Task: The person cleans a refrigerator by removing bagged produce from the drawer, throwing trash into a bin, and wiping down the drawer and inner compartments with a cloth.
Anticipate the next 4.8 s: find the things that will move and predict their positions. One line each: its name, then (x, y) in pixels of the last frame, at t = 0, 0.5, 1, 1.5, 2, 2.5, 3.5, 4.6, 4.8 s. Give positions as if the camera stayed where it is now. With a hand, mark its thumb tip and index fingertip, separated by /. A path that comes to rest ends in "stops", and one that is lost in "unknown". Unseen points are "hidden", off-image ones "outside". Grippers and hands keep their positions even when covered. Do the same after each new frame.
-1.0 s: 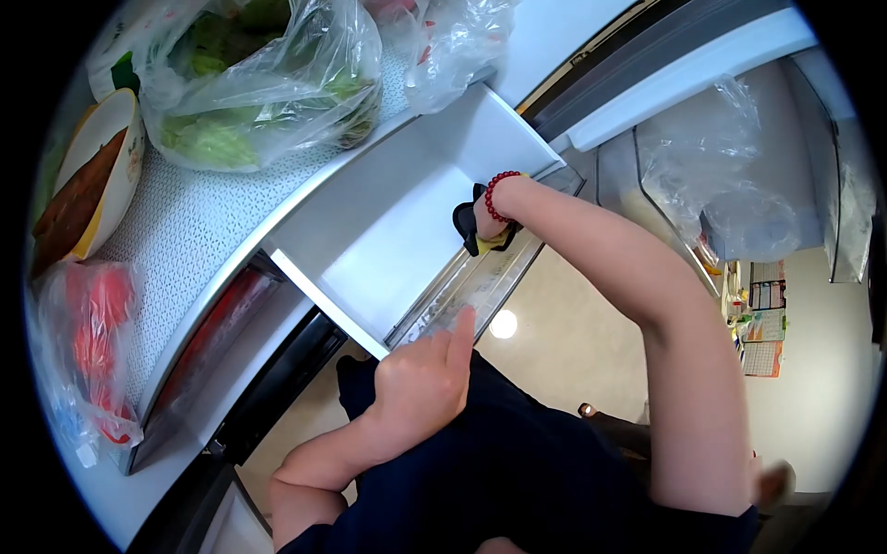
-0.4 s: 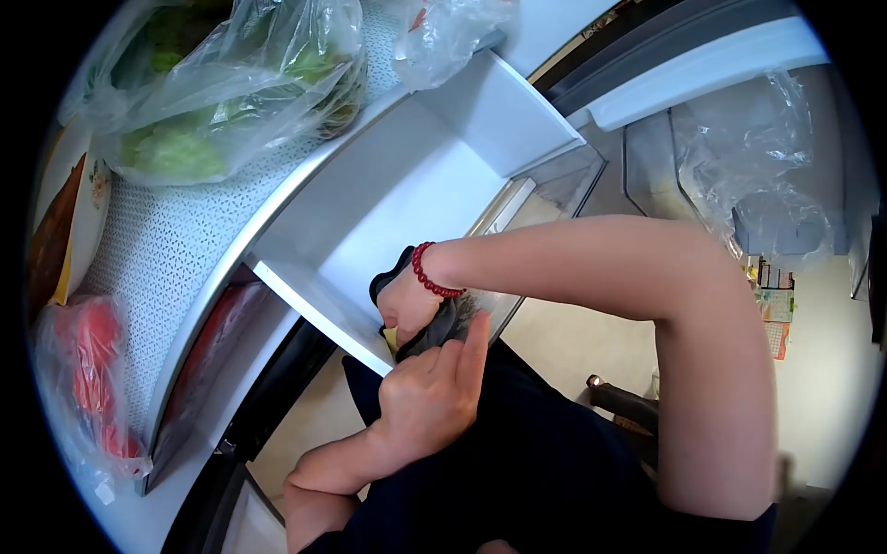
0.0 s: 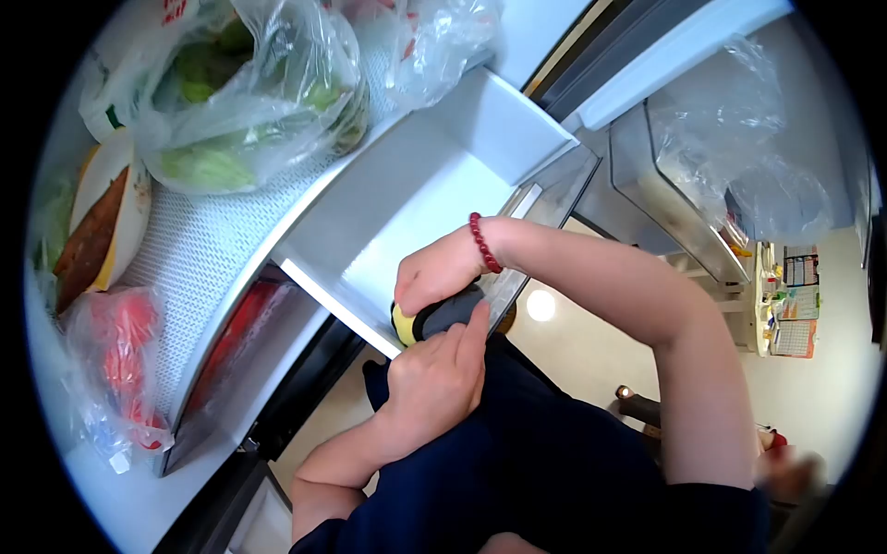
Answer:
yellow and gray cleaning cloth: (432, 313) (650, 330) (610, 381) (624, 395) (604, 416) (607, 426) (607, 396) (607, 427) (607, 433)
left hand: (472, 351)/(484, 307) (488, 369)/(504, 356) (503, 392)/(525, 348) (537, 350)/(560, 310) (542, 357)/(545, 328) (568, 368)/(554, 332) (528, 349)/(540, 316) unknown
right hand: (410, 314)/(432, 315) (707, 267)/(659, 259) (623, 365)/(607, 360) (646, 375)/(625, 370) (623, 393)/(628, 381) (637, 387)/(633, 386) (623, 373)/(624, 372) unknown

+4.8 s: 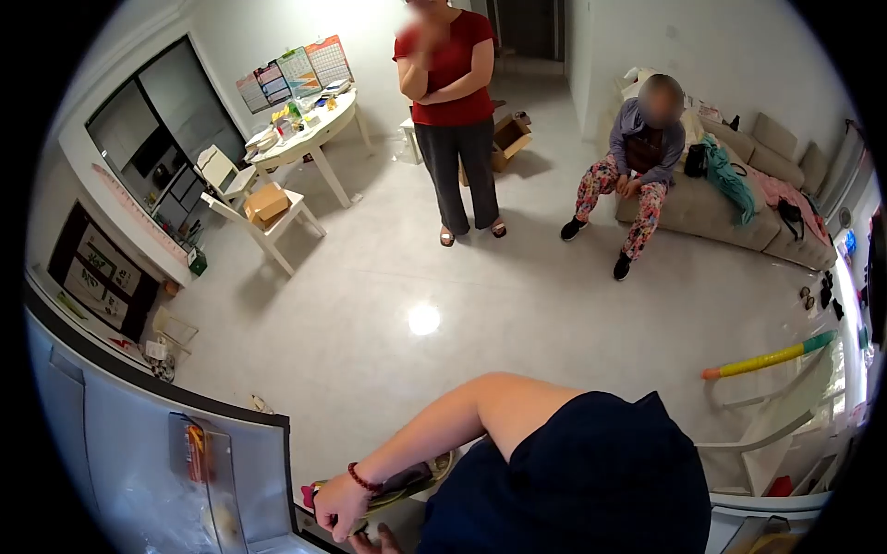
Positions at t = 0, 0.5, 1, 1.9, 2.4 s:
yellow and gray cleaning cloth: (391, 490) (371, 495) (342, 513) outside outside
left hand: (380, 527)/(351, 521) (349, 527)/(351, 519) (320, 521)/(320, 502) outside outside
right hand: (342, 538)/(346, 529) (303, 475)/(311, 473) (359, 521)/(350, 522) outside outside

